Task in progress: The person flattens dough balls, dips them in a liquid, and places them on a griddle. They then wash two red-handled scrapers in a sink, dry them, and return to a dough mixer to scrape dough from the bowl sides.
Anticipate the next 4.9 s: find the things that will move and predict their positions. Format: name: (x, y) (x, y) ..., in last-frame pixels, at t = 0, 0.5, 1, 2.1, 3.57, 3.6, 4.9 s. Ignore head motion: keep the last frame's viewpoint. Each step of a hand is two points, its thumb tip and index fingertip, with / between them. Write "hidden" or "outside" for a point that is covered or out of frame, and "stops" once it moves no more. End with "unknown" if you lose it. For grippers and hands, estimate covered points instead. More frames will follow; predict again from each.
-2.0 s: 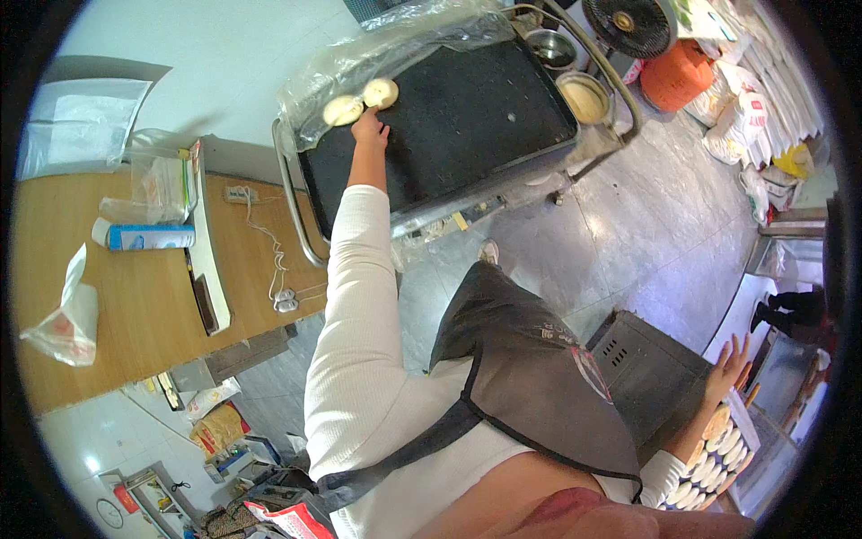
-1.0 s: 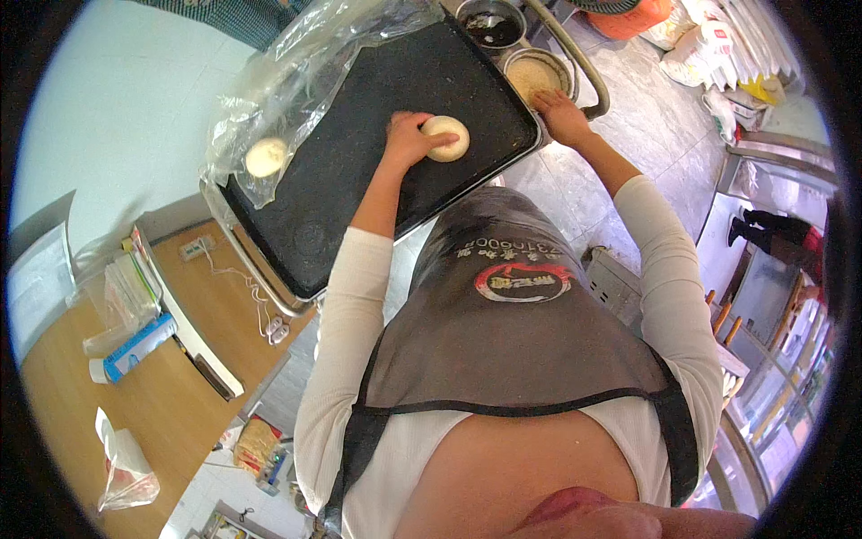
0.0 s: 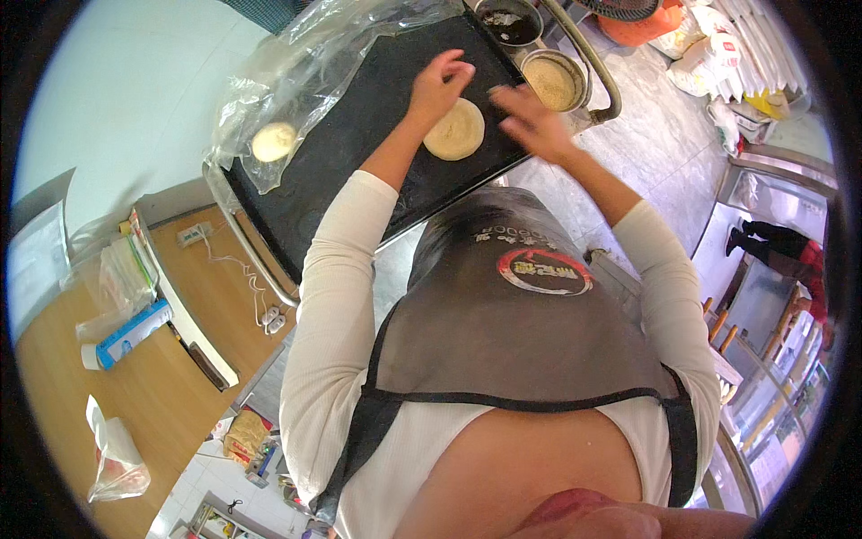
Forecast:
round pale dough ball: (454, 129) (460, 130) (610, 257) (639, 458) stops
round pale dough ball: (273, 141) (273, 141) (273, 141) (273, 141) (286, 145) (285, 148) (442, 124)
clear plastic sheet: (299, 70) (299, 70) (299, 70) (299, 70) (252, 79) (255, 73) (302, 65)
left hand: (468, 74)/(463, 61) (453, 118)/(438, 117) (579, 303)/(606, 293) (583, 383)/(590, 378) (302, 129)/(299, 113) (298, 135)/(296, 118) (508, 121)/(505, 83)
right hand: (504, 127)/(500, 96) (465, 195)/(467, 150) (645, 294)/(627, 259) (658, 431)/(658, 432) (217, 71)/(210, 75) (213, 82)/(211, 85) (557, 114)/(544, 98)

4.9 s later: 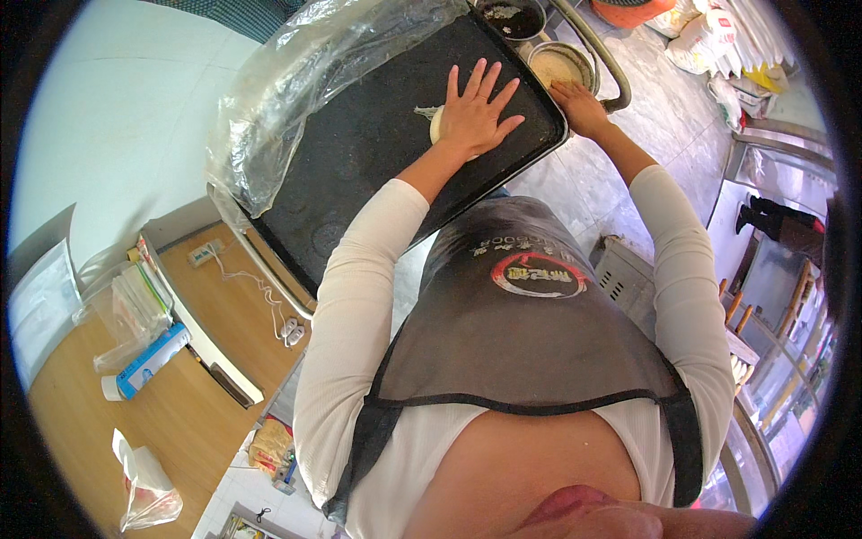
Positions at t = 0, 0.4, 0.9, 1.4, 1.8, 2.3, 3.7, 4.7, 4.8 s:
round pale dough ball: (454, 129) (458, 130) (455, 127) (459, 126) (492, 127) (677, 406) (647, 458) stops
left hand: (519, 119)/(512, 80) (502, 105)/(499, 70) (496, 106)/(500, 74) (440, 108)/(425, 111) (492, 137)/(486, 118) (634, 386)/(653, 394) (638, 396)/(644, 397) (637, 387)/(642, 388) (640, 387)/(644, 389)
right hand: (564, 106)/(551, 91) (563, 107)/(552, 99) (540, 108)/(536, 82) (467, 181)/(463, 134) (567, 193)/(531, 180) (669, 398)/(679, 382) (658, 451)/(656, 456) (665, 438)/(668, 434) (646, 430)/(655, 428)

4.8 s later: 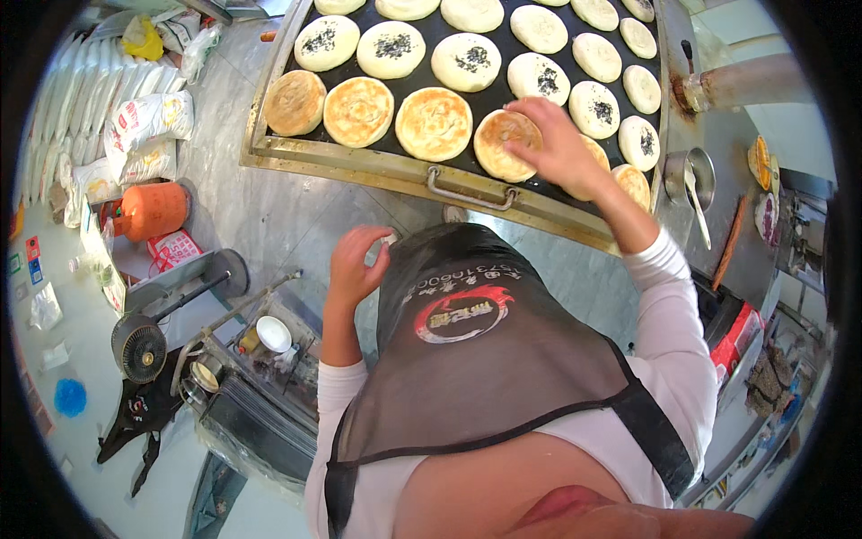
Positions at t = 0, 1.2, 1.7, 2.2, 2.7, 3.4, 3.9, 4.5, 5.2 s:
left hand: (383, 247)/(385, 235) (334, 250)/(339, 239) (468, 280)/(494, 263) (644, 392)/(671, 379) (656, 424)/(679, 412) (638, 455)/(633, 449) (632, 386)/(629, 384) (631, 446)/(630, 444) (639, 462)/(638, 461)
right hand: (513, 139)/(517, 101) (498, 173)/(507, 158) (558, 309)/(583, 297) (627, 398)/(634, 392) (637, 387)/(632, 369) (595, 458)/(592, 457) (598, 461)/(596, 458) (613, 479)/(612, 477) (623, 500)/(621, 498)

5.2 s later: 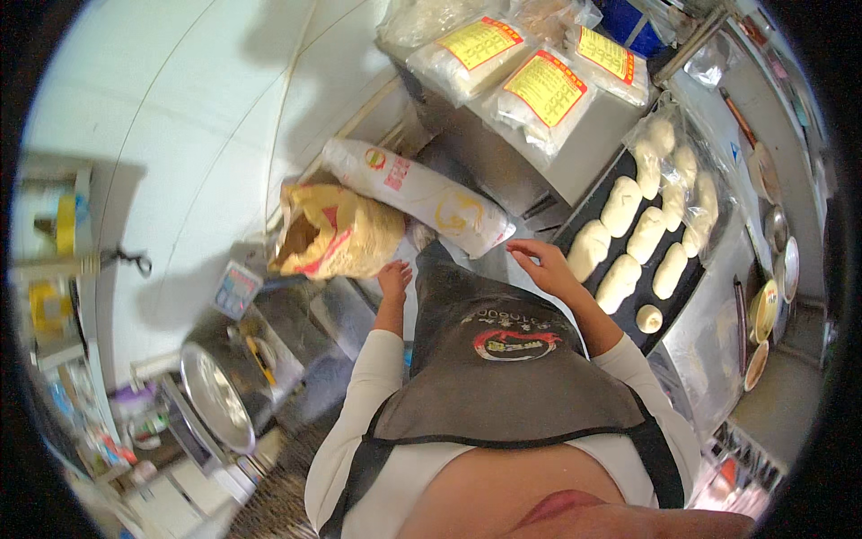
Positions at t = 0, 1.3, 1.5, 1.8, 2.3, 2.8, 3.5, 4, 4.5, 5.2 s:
plastic bag of brown strips: (550, 19) (544, 15) outside outside (544, 1) outside hidden hidden hidden hidden
left hand: (399, 261)/(400, 259) (425, 49)/(428, 48) (496, 19)/(496, 7) (516, 23)/(526, 13) (502, 27)/(516, 21) (447, 62)/(443, 36) (291, 357)/(269, 358) (299, 375)/(287, 378) (286, 410)/(280, 404) (264, 440)/(261, 432)
right hand: (514, 255)/(510, 246) (572, 2)/(575, 6) (544, 17)/(542, 15) (538, 5)/outside outside outside (290, 307)/(292, 313) (226, 355)/(239, 361) (122, 374)/(116, 368) (36, 309)/(32, 303)

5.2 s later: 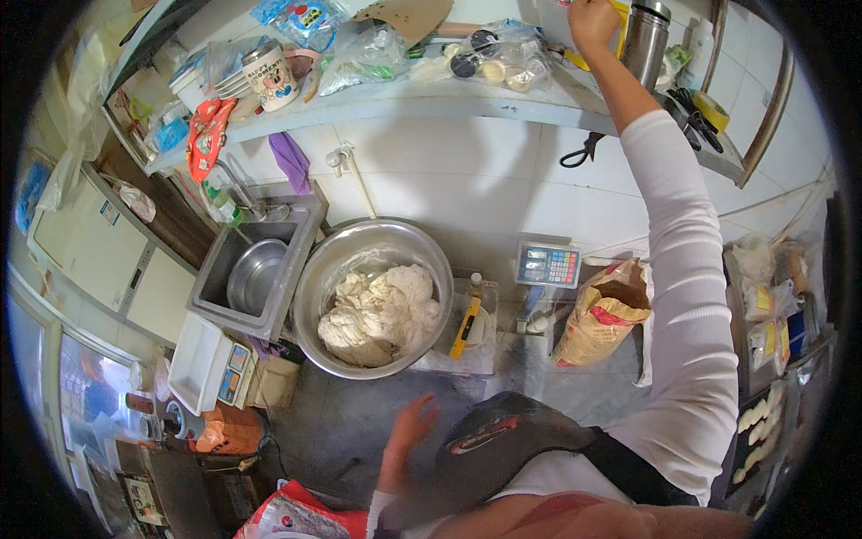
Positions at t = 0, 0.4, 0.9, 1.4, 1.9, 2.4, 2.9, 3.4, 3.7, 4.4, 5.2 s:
white padded mailer: (555, 16) (600, 110) (445, 356) (462, 398) (467, 383) (472, 415) (486, 488) outside hidden outside outside
red-handled metal scraper: hidden hidden hidden hidden hidden hidden (479, 464) outside outside outside outside
left hand: (438, 409)/(432, 397) (467, 356)/(460, 329) (477, 401)/(473, 383) (458, 416)/(449, 399) (463, 416)/(460, 409) (460, 456)/(451, 449) (486, 535)/(481, 538) outside outside outside outside
right hand: outside (658, 89)/(652, 82) (509, 348)/(504, 341) (481, 386)/(459, 389) (480, 367)/(467, 371) (477, 399)/(463, 398) (488, 471)/(475, 475) outside outside outside outside

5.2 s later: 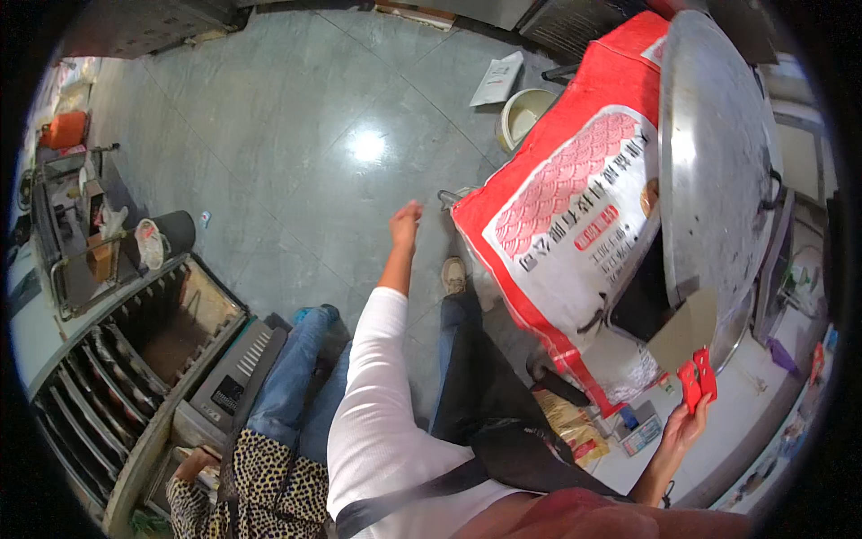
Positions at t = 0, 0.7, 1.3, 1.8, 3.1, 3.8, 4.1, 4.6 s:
red-handled metal scraper: (702, 350) (702, 385) (736, 398) (775, 310) (741, 234) (738, 231) (751, 236) (742, 230)
red-handled metal scraper: (684, 365) (687, 409) (733, 400) (774, 312) (739, 239) (737, 251) (747, 256) (738, 242)
left hand: (416, 201)/(421, 207) (684, 457)/(705, 418) (726, 416)/(727, 403) (769, 324)/(768, 320) (742, 241)/(737, 236) (739, 233)/(736, 225) (749, 242)/(746, 245) (742, 236)/(737, 236)
right hand: (708, 397)/(706, 379) (699, 436)/(703, 418) (718, 443)/(724, 417) (759, 371)/(761, 366) (737, 254)/(735, 255) (739, 248)/(735, 250) (749, 254)/(746, 246) (736, 253)/(734, 252)

